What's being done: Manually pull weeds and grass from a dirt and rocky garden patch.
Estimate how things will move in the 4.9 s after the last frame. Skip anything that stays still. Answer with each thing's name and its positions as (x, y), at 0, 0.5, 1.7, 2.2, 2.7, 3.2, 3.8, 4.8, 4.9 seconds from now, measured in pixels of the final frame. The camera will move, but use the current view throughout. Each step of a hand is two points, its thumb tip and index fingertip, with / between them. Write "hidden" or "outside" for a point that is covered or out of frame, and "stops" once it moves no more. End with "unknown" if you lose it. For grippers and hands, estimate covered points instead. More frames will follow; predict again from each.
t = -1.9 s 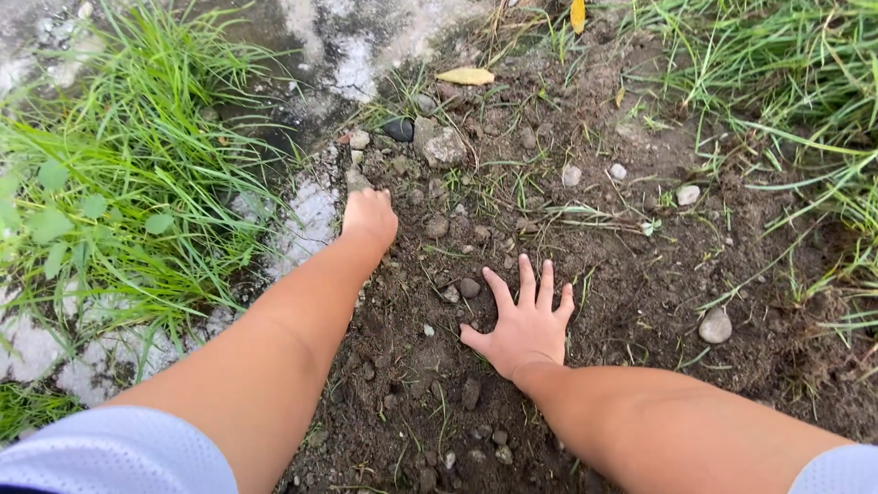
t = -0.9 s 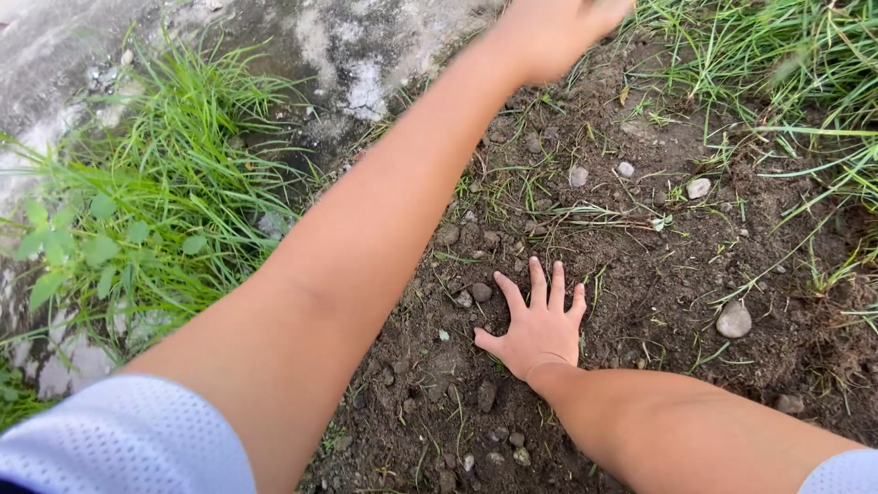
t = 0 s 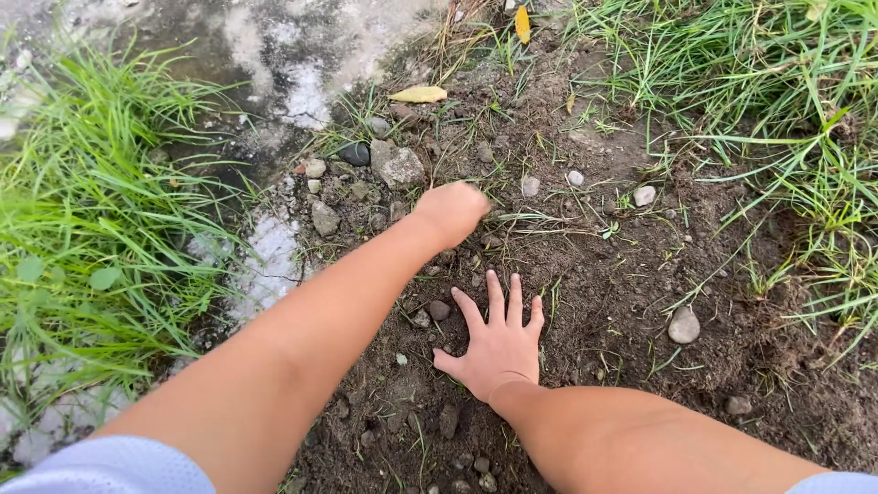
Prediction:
thin grass sprig: (549, 222) (592, 234) hidden hidden hidden hidden hidden hidden hidden
clump of soil and roots: hidden hidden hidden hidden hidden hidden (818, 308) (768, 281) (717, 272)
left hand: (467, 213)/(472, 213) (571, 245)/(569, 237) (401, 342)/(357, 309) (407, 333)/(365, 297) (440, 317)/(370, 283) (471, 356)/(399, 290) (468, 358)/(399, 296) stops
right hand: (438, 354)/(458, 286) (456, 344)/(467, 287) (552, 272)/(565, 229) (436, 430)/(455, 346) (581, 244)/(585, 226) (595, 257)/(580, 252) (747, 243)/(800, 206) (736, 265)/(764, 252) (736, 229)/(744, 231)

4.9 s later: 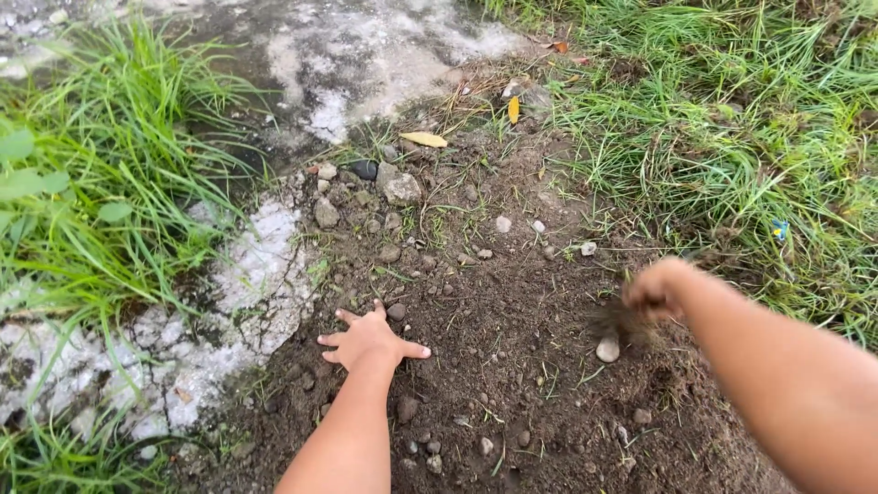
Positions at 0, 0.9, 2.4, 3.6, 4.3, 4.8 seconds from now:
smooth blue-gray stone: hidden (391, 148) (391, 148) (406, 150) (416, 152) (416, 152)
left hand: (430, 358)/(375, 303) (417, 334)/(375, 301) (404, 337)/(372, 308) stops
right hand: (635, 291)/(640, 294) (502, 265)/(505, 245) (397, 201)/(393, 167) (417, 168)/(418, 166) (437, 207)/(438, 195) (434, 224)/(441, 197)

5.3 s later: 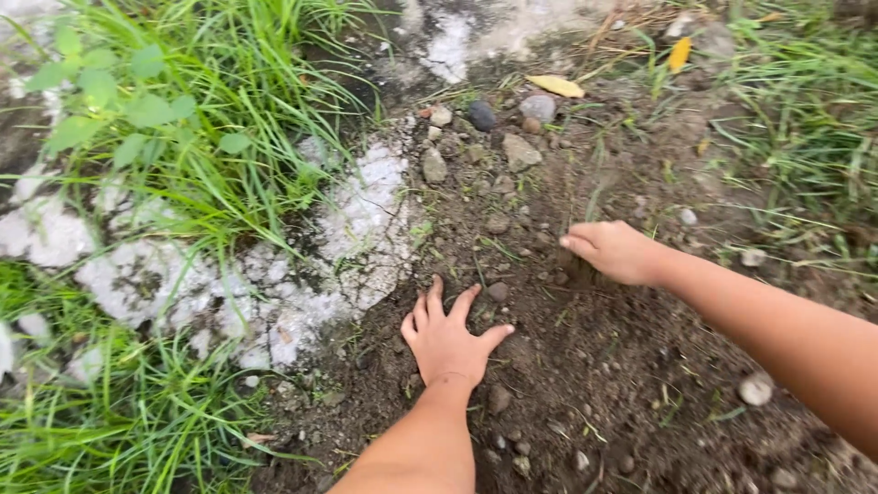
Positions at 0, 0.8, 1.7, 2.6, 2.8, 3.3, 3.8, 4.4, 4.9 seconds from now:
left hand: (512, 330)/(477, 290) (558, 337)/(554, 277) (413, 249)/(421, 243) (428, 206)/(424, 204) (478, 203)/(475, 188) (520, 205)/(511, 197) (524, 192)/(527, 193) (567, 177)/(567, 130) (251, 269)/(233, 230)
right hand: (568, 237)/(579, 242) (584, 340)/(597, 275) (508, 415)/(532, 323) (519, 418)/(542, 335) (521, 417)/(543, 339) (528, 420)/(549, 347) (531, 418)/(549, 349) (527, 429)/(546, 357) (515, 434)/(538, 351)

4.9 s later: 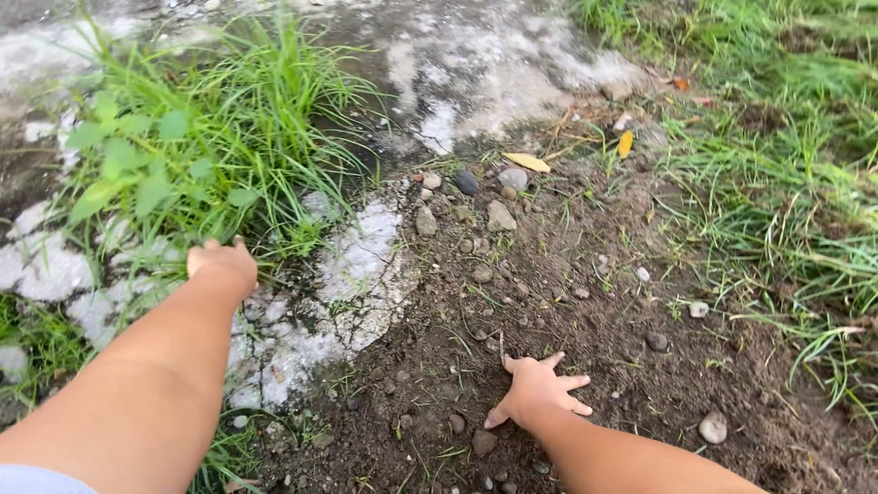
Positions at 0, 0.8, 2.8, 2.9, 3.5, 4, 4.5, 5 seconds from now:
bunch of grass with broadleaf weed: (148, 162) (148, 162) (148, 162) (148, 162) (148, 162) (148, 162) (111, 192) (233, 170)
left hand: (249, 283)/(235, 248) (279, 277)/(281, 274) (260, 298)/(184, 297) (259, 288)/(183, 299) (249, 292)/(181, 303) (251, 288)/(178, 295) (249, 287)/(182, 298) (245, 292)/(176, 296)
right hand: (486, 429)/(506, 359) (402, 380)/(472, 314) unknown

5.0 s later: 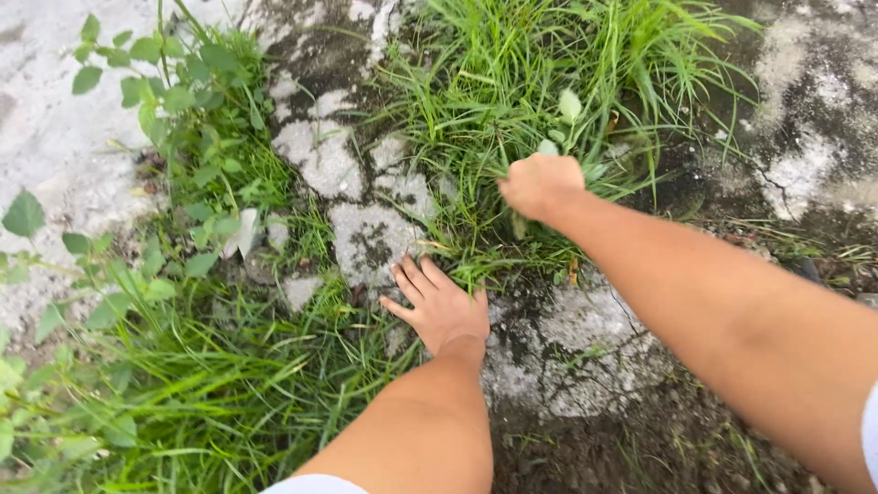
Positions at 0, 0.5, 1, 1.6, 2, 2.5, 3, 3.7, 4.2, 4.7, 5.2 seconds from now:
bunch of grass with broadleaf weed: (546, 158) (714, 265) (698, 246) (698, 246) (698, 246) (686, 239) (730, 236) outside outside stops
left hand: (476, 285)/(414, 258) (481, 291)/(419, 262) (473, 290)/(419, 263) (481, 275)/(424, 260) (486, 272)/(427, 260) (485, 276)/(427, 264) (484, 272)/(428, 260) (495, 276)/(436, 264) (490, 272)/(429, 259) (496, 275)/(437, 260) (504, 276)/(445, 262)
right hand: (497, 186)/(525, 196) (681, 226)/(723, 243) (510, 309)/(485, 275) (533, 278)/(550, 256) (552, 297)/(577, 315) (516, 303)/(539, 255) (687, 211)/(739, 175) (877, 297)/outside (534, 259)/(552, 236) (701, 256)/(737, 213) (558, 410)/(589, 307)

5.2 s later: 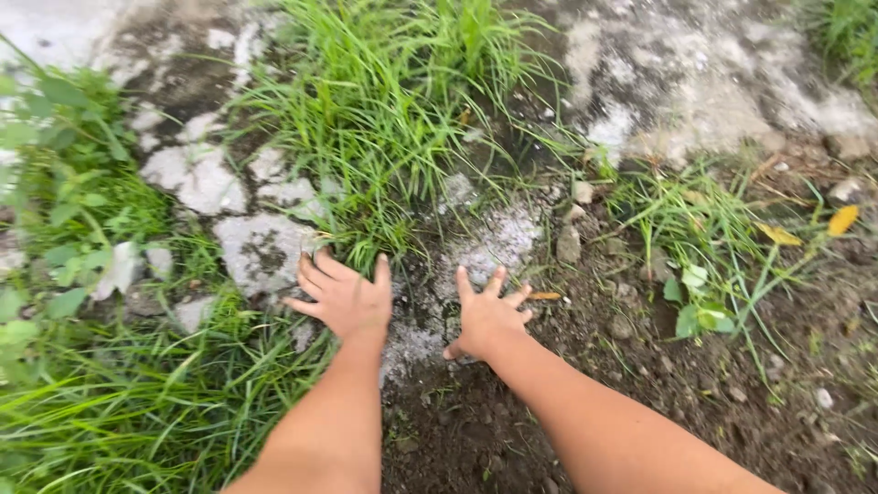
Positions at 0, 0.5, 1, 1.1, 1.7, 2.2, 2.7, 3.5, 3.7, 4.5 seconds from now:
grass tuft with brown roots: (359, 240) (337, 252) (372, 252) (373, 259) (537, 217) (539, 227) stops
tuft of long green grass: hidden hidden hidden hidden hidden (414, 147) (414, 147) (407, 125) (396, 129) (525, 199)
left hand: (382, 252)/(326, 250) (412, 242)/(362, 224) (392, 240)/(366, 253) (377, 238)/(361, 255) (532, 137)/(507, 178) (345, 228)/(320, 231) (407, 252)/(402, 239) (443, 165)/(408, 168) (421, 157)/(405, 159) (408, 169)/(408, 138)

